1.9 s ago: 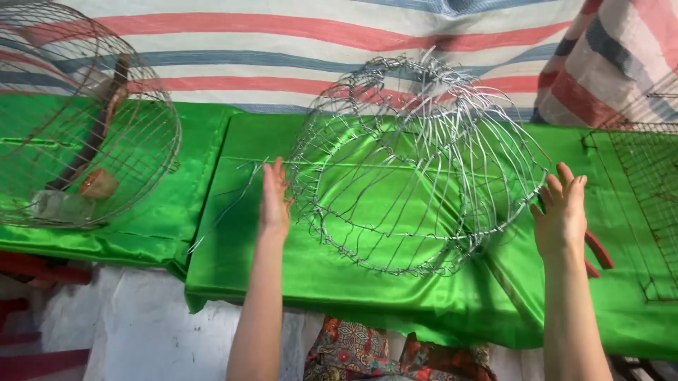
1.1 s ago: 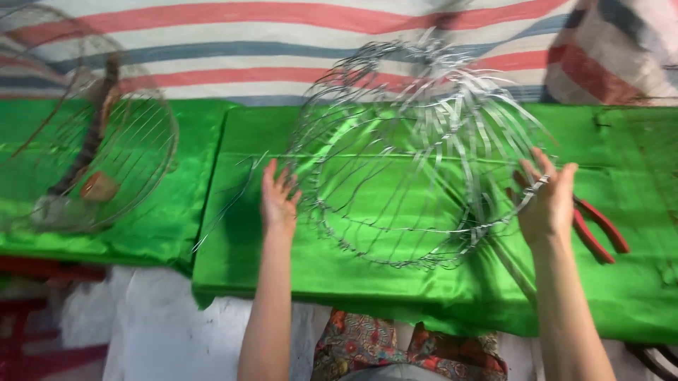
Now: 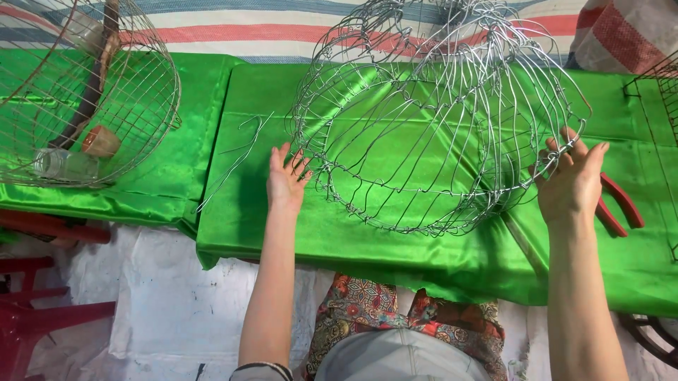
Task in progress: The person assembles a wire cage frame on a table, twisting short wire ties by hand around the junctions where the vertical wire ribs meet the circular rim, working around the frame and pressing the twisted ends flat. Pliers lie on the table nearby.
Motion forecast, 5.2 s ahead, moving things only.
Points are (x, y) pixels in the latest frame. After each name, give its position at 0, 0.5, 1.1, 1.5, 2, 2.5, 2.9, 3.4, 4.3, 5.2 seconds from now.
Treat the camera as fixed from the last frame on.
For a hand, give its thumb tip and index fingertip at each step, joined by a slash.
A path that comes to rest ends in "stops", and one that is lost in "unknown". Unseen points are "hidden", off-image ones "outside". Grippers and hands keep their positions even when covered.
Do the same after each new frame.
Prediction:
silver wire cage frame: (436, 110) (441, 123) (441, 123) (441, 123) (441, 123) (441, 126) (448, 117) (422, 122) (425, 125) (421, 133)
left hand: (274, 150)/(288, 142) (347, 230)/(349, 226) (378, 245)/(383, 231) (358, 246)/(365, 238) (283, 91)/(292, 88) (300, 102)/(305, 90) (297, 97)/(301, 80) (293, 56)/(298, 47) (325, 96)/(321, 73) (300, 139)/(300, 138)
right hand: (607, 145)/(564, 129) (500, 215)/(501, 202) (484, 220)/(481, 201) (496, 224)/(489, 207) (595, 139)/(568, 128) (597, 131)/(550, 123) (624, 112)/(571, 108) (521, 208)/(536, 171) (554, 24)/(544, 14) (528, 11)/(518, 41)

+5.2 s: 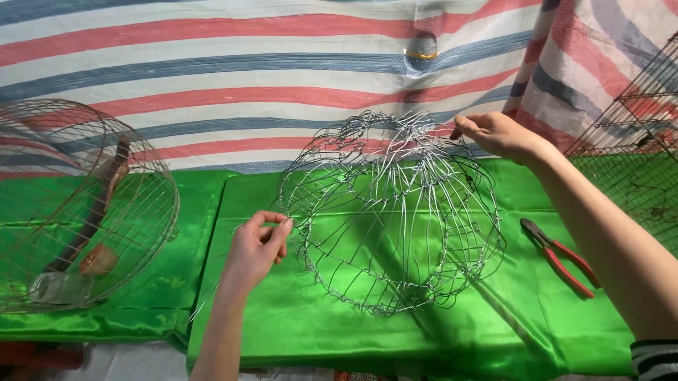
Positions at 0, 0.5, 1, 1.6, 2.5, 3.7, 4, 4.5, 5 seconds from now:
silver wire cage frame: (392, 210) (389, 206) (401, 208) (393, 201) (400, 197) (401, 197) (406, 197) stops
left hand: (289, 226)/(289, 225) (312, 232)/(320, 219) (299, 164)/(302, 174) (316, 155)/(312, 148) (327, 285)/(325, 268) (341, 278)/(343, 265) (340, 279)/(342, 265) (332, 273)/(344, 269) (338, 279)/(337, 271)
right hand: (451, 118)/(451, 136) (440, 116)/(441, 142) (458, 147)/(465, 165) (459, 176)/(461, 180) (484, 166)/(478, 157) (353, 274)/(371, 267) (363, 239)/(351, 225) (415, 276)/(406, 264) (377, 241)/(369, 228)

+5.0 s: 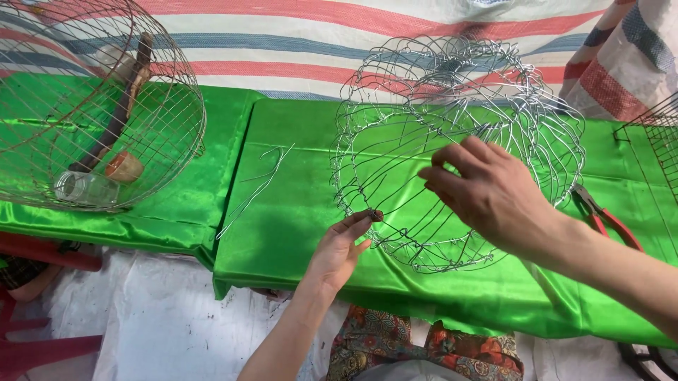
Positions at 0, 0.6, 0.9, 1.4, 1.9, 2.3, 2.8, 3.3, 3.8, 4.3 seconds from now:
left hand: (368, 224)/(368, 216) (371, 218)/(378, 209) (372, 221)/(377, 209) (373, 222)/(374, 207) (373, 223)/(375, 207) (372, 224)/(373, 207) (366, 223)/(368, 208) (338, 230)/(344, 220) (373, 239)/(371, 230) (373, 234)/(384, 232)
right hand: (430, 185)/(423, 170) (408, 168)/(392, 148) (416, 162)/(405, 163) (407, 168)/(419, 166) (410, 216)/(415, 219) (396, 227)/(411, 224) (373, 220)/(403, 218) (377, 206)/(396, 221) (398, 216)/(412, 218) (400, 225)/(409, 223)

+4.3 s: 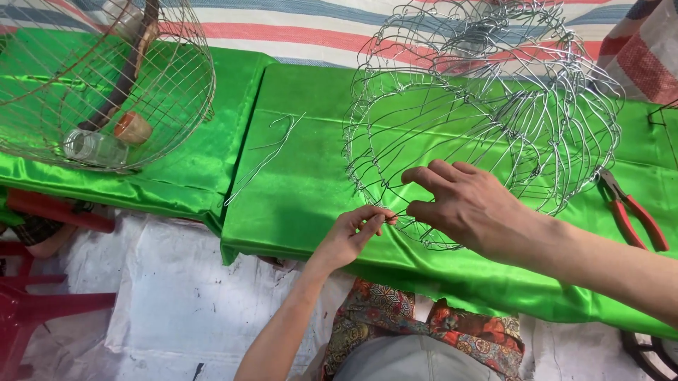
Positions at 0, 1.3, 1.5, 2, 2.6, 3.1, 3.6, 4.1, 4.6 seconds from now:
silver wire cage frame: (482, 120) (487, 129) (489, 130) (485, 127) (477, 127) (476, 128) (515, 131) (548, 113) (536, 122)
left hand: (383, 218)/(394, 216) (397, 225)/(401, 213) (394, 227)/(401, 214) (394, 222)/(399, 211) (391, 214)/(397, 215) (389, 214)/(397, 214) (384, 219)/(393, 212) (465, 240)/(465, 216) (484, 252)/(475, 224)
right hand: (414, 211)/(424, 208) (393, 290)/(405, 224) (386, 285)/(401, 224) (391, 283)/(396, 230) (374, 257)/(387, 216) (364, 244)/(372, 219) (417, 246)/(418, 222) (494, 239)/(485, 224) (474, 254)/(467, 238)

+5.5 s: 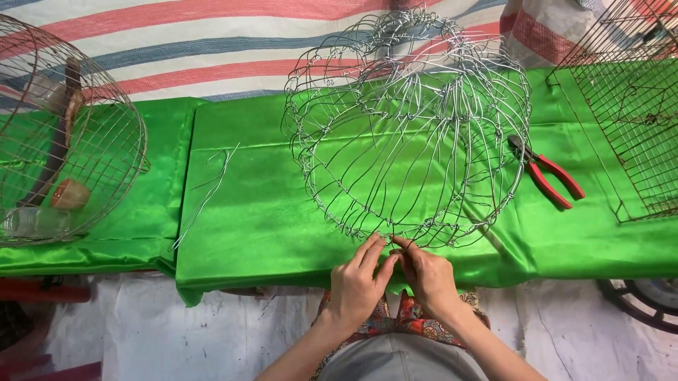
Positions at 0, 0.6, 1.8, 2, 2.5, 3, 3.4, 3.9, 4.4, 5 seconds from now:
silver wire cage frame: (409, 128) (409, 132) (413, 131) (410, 128) (409, 125) (404, 132) (404, 132) (405, 106) (383, 109) (387, 99)
left hand: (391, 258)/(381, 242) (417, 245)/(416, 239) (420, 241)/(413, 222) (418, 236)/(413, 217) (419, 238)/(407, 220) (414, 248)/(402, 218) (273, 103)/(281, 97) (266, 76)/(275, 73) (262, 76)/(271, 76) (389, 213)/(385, 198)
right hand: (402, 259)/(397, 239) (421, 265)/(422, 243) (458, 233)/(472, 189) (450, 238)/(440, 199) (434, 230)/(427, 222) (484, 248)/(461, 187) (561, 94)/(531, 104) (537, 71)/(521, 77) (498, 78)/(499, 92) (437, 188)/(434, 160)

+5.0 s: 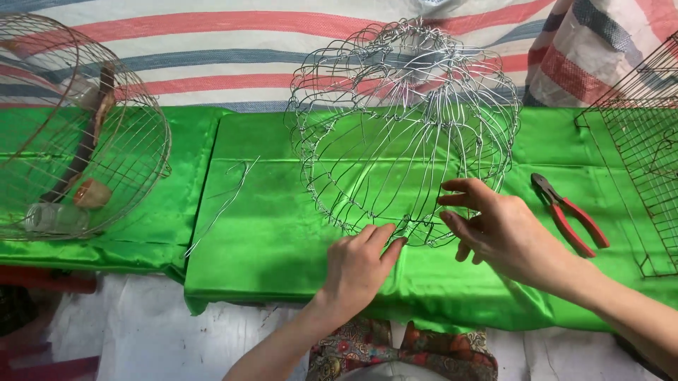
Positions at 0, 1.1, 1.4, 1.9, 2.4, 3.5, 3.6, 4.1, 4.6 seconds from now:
left hand: (396, 243)/(393, 228) (399, 225)/(392, 222) (405, 224)/(388, 211) (399, 223)/(390, 209) (393, 227)/(386, 213) (366, 232)/(367, 226) (367, 234)/(366, 221) (364, 226)/(368, 219) (371, 232)/(372, 215)
right hand: (448, 224)/(445, 194) (419, 214)/(423, 226) stops

